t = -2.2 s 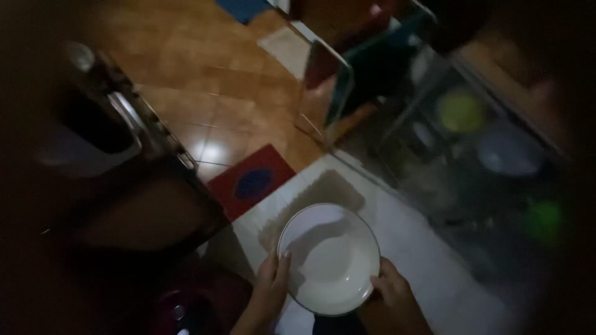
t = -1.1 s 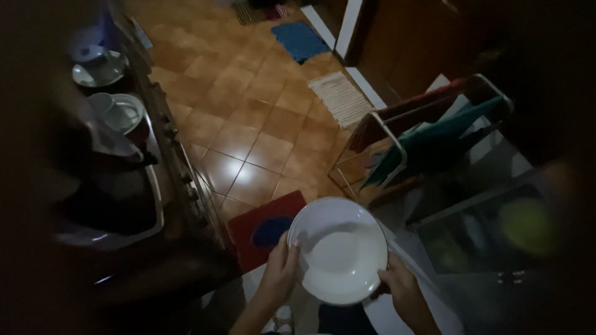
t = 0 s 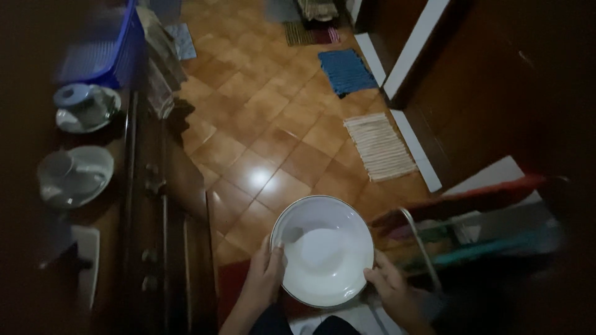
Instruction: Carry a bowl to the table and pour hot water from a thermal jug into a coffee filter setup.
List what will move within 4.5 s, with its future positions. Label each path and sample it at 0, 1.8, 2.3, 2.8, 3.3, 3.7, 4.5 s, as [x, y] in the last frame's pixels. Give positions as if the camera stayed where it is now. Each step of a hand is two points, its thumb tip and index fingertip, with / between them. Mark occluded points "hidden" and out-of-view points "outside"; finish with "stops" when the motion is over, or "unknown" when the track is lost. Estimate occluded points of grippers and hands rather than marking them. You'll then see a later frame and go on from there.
white bowl with thin dark rim: [322, 251] [283, 55] [275, 17] outside outside outside outside
left hand: [281, 243]/[287, 236] [259, 55]/[260, 52] [253, 17]/[256, 16] outside outside outside outside

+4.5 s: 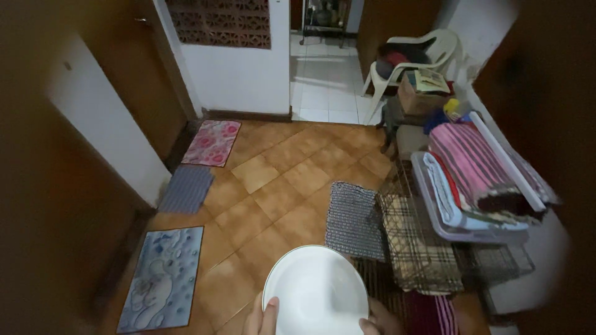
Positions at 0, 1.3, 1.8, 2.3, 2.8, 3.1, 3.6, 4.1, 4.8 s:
white bowl with thin dark rim: [316, 296] [314, 126] [320, 104] [328, 79] [346, 59] [350, 43] [345, 37] [339, 22] [327, 4]
left hand: [271, 298]/[276, 284] [290, 117]/[291, 116] [298, 88]/[299, 88] [310, 62]/[313, 64] [330, 49]/[331, 51] [335, 34]/[335, 37] [329, 34]/[326, 40] [326, 5]/[326, 13] outside/[313, 0]
right hand: [365, 315]/[361, 295] [342, 137]/[340, 136] [343, 120]/[344, 120] [347, 98]/[349, 97] [365, 68]/[366, 68] [367, 49]/[366, 51] [361, 37]/[360, 38] [354, 32]/[353, 34] [341, 9]/[339, 11]

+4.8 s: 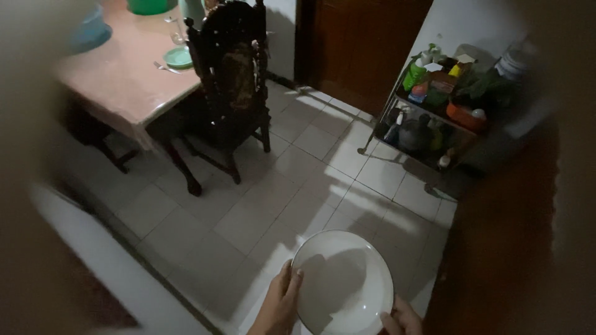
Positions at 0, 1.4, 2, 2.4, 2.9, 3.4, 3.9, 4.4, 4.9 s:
white bowl with thin dark rim: [343, 284] [341, 109] [329, 69] [323, 51] [316, 32] [287, 20] [263, 21] [246, 9] [228, 29]
left hand: [299, 269]/[299, 266] [315, 93]/[310, 103] [305, 48]/[305, 57] [302, 30]/[303, 38] [300, 16]/[300, 21] [273, 10]/[272, 15] [254, 20]/[251, 24] [239, 9]/[235, 15] [219, 29]/[217, 32]
right hand: [387, 309]/[386, 290] [368, 121]/[366, 117] [354, 84]/[351, 82] [345, 64]/[341, 62] [334, 38]/[328, 39] [303, 21]/[299, 24] [277, 16]/[272, 19] [256, 3]/[251, 9] [239, 22]/[235, 28]

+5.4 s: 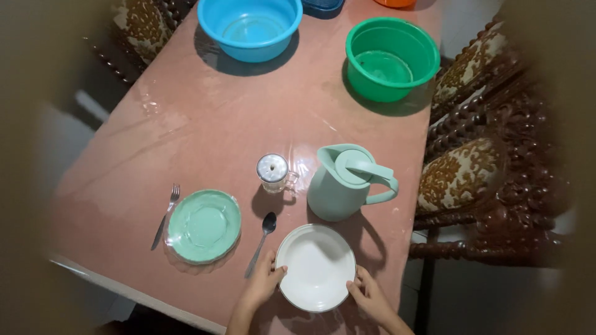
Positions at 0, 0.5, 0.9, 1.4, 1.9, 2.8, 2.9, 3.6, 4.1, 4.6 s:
clear glass mug: [274, 179] [274, 179] [274, 179] [274, 179] [276, 181] [271, 196] [274, 206] [320, 265] [318, 271] [316, 272]
round metal lid: [272, 167] [272, 167] [272, 167] [272, 167] [275, 172] [271, 186] [274, 196] [321, 259] [319, 267] [317, 267]
left hand: [286, 267]/[278, 265] [287, 269]/[282, 263] [284, 262]/[278, 263] [266, 193]/[240, 172] [280, 195]/[261, 157] [278, 205]/[263, 172] [281, 216]/[264, 181] [329, 281]/[305, 239] [328, 287]/[303, 248] [325, 289]/[301, 249]
right hand: [347, 280]/[347, 266] [348, 284]/[348, 270] [353, 278]/[364, 272] [290, 224]/[300, 209] [280, 206]/[294, 187] [280, 218]/[282, 194] [282, 227]/[285, 204] [322, 283]/[330, 263] [322, 290]/[327, 269] [320, 291]/[325, 271]

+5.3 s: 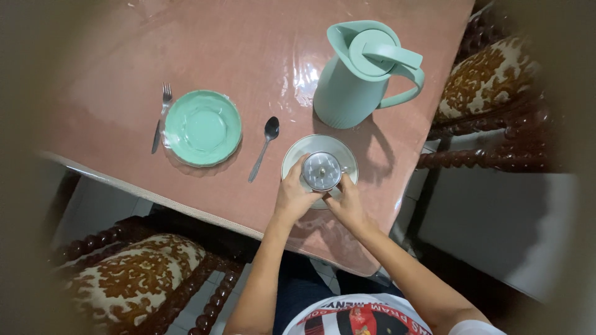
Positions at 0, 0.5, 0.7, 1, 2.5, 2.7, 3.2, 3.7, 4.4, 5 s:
round metal lid: [321, 171] [322, 171] [322, 170] [322, 172] [377, 197] [384, 202] [369, 205] [364, 203] stops
left hand: [328, 191]/[305, 153] [332, 200]/[297, 151] [328, 196]/[296, 153] [326, 196]/[308, 159] [355, 201]/[356, 188] [365, 208]/[362, 198] [363, 223]/[358, 206] [362, 230]/[352, 207] [339, 121]/[314, 52] [358, 115]/[343, 49]
right hand: [323, 194]/[330, 177] [330, 198]/[336, 179] [337, 195]/[350, 173] [331, 193]/[334, 166] [392, 200]/[386, 191] [400, 200]/[396, 194] [382, 199]/[379, 193] [378, 197]/[375, 189] [427, 79]/[424, 71] [425, 84]/[414, 110]

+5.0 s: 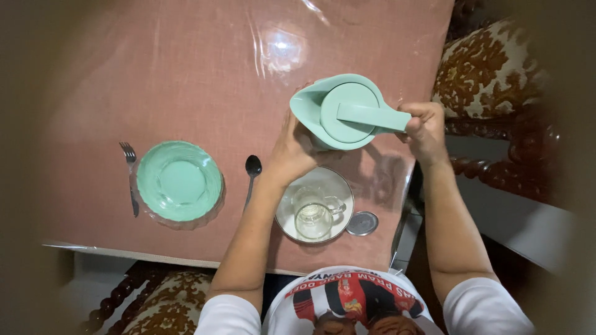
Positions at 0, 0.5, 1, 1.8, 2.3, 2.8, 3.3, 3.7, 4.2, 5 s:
mint green thermal jug: [338, 114] [370, 144] [464, 245] [402, 262] [386, 262] stops
left hand: [344, 160]/[314, 88] [367, 191]/[345, 122] [443, 288]/[441, 220] [406, 300]/[391, 241] [392, 290]/[378, 237] [391, 288]/[375, 229] [390, 289]/[379, 233] [390, 285]/[377, 231] [390, 283]/[377, 229] [388, 279]/[372, 225]
right hand: [416, 127]/[406, 137] [456, 177]/[442, 177] [586, 316]/[536, 287] [450, 278]/[459, 284] [410, 268]/[426, 277] [404, 264]/[419, 273] [402, 264]/[419, 275] [401, 263]/[420, 276] [394, 262]/[417, 274] [385, 263]/[416, 281]

